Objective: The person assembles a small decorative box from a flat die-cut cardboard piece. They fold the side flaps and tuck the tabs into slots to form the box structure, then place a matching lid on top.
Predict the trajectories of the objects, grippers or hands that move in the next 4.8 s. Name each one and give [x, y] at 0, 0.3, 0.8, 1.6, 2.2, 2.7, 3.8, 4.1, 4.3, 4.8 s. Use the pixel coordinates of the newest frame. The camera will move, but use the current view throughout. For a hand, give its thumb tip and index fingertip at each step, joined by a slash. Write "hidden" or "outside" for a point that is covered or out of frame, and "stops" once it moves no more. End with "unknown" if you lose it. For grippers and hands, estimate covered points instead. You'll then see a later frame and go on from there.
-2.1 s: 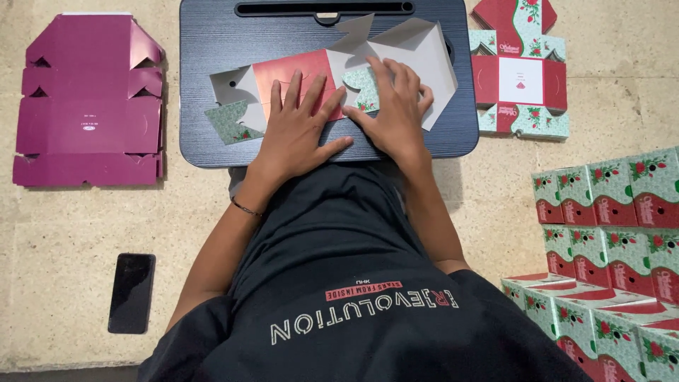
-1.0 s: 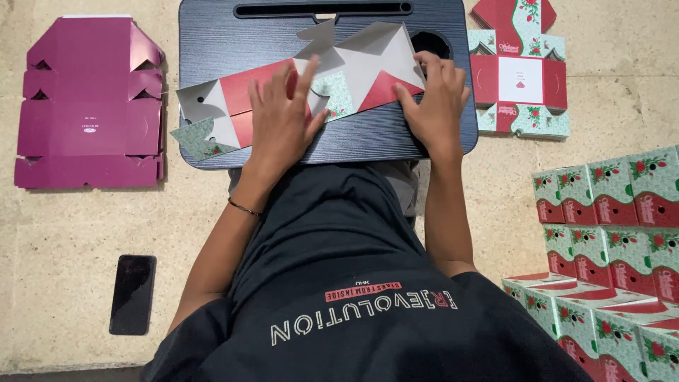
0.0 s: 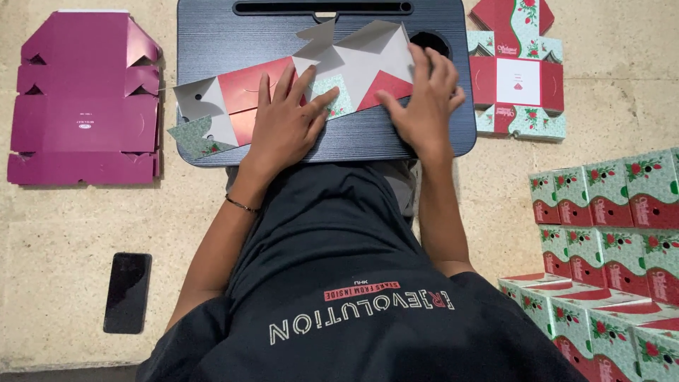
red and green floral cardboard box: [297, 92] [296, 91] [295, 92] [290, 94] [329, 76] [331, 85] [343, 106] [342, 105] [345, 107] [342, 103]
left hand: [324, 112]/[336, 91] [325, 113]/[337, 90] [324, 113]/[335, 92] [319, 109]/[334, 88] [247, 103]/[229, 88] [277, 112]/[279, 108] [295, 115]/[291, 121] [292, 114]/[285, 119] [313, 128]/[307, 131] [309, 113]/[307, 116]
right hand: [376, 92]/[410, 48] [355, 103]/[388, 53] [414, 82]/[443, 44] [385, 99]/[404, 92] [382, 80]/[399, 63] [319, 102]/[316, 102] [314, 119]/[312, 122] [313, 120]/[310, 122] [310, 124]/[309, 126] [390, 128]/[389, 121]

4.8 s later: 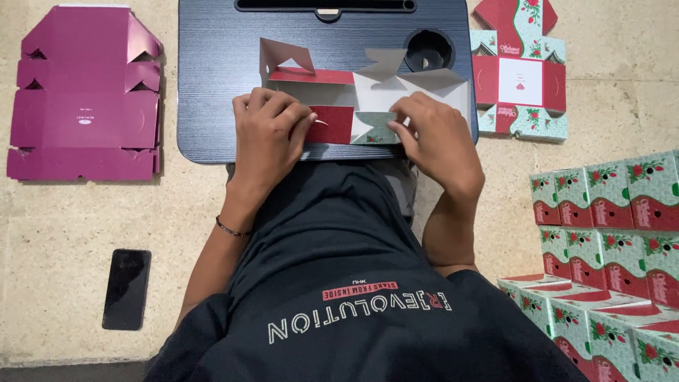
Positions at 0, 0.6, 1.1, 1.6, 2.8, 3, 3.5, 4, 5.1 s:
red and green floral cardboard box: [345, 101] [334, 70] [322, 82] [322, 78] [312, 76] [311, 76] [312, 74] [313, 77] [323, 64]
left hand: [312, 111]/[310, 114] [324, 125]/[327, 121] [239, 99]/[255, 84] [305, 99]/[305, 95] [312, 108]/[306, 111] [313, 109]/[308, 116] [314, 109]/[309, 107] [326, 120]/[332, 119] [322, 97]/[318, 106]
right hand: [393, 127]/[392, 119] [335, 108]/[332, 109] [361, 97]/[357, 86] [339, 109]/[333, 103] [332, 99]/[328, 99] [324, 105]/[326, 103] [326, 108]/[328, 107] [329, 113]/[329, 111] [336, 101]/[335, 93]

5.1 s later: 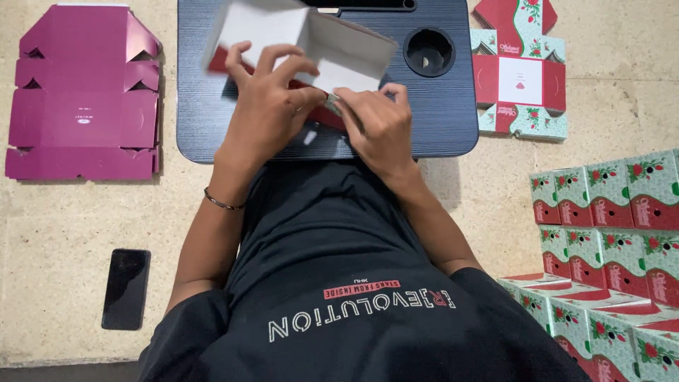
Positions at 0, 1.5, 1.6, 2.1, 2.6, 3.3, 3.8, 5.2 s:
red and green floral cardboard box: [324, 62] [327, 77] [331, 74] [336, 75] [340, 96] [338, 94] [336, 90] [332, 84]
left hand: [323, 95]/[319, 104] [302, 0]/[277, 9] outside/[257, 1] [273, 45]/[261, 57] [286, 102]/[278, 114] [298, 124]/[282, 118] [297, 117]/[294, 109] [302, 123]/[288, 124]
right hand: [337, 99]/[336, 91] [367, 20]/[380, 35] [383, 17]/[401, 32] [400, 21]/[405, 39] [392, 93]/[407, 102] [381, 112]/[389, 105] [391, 105]/[393, 88] [374, 109]/[387, 112]

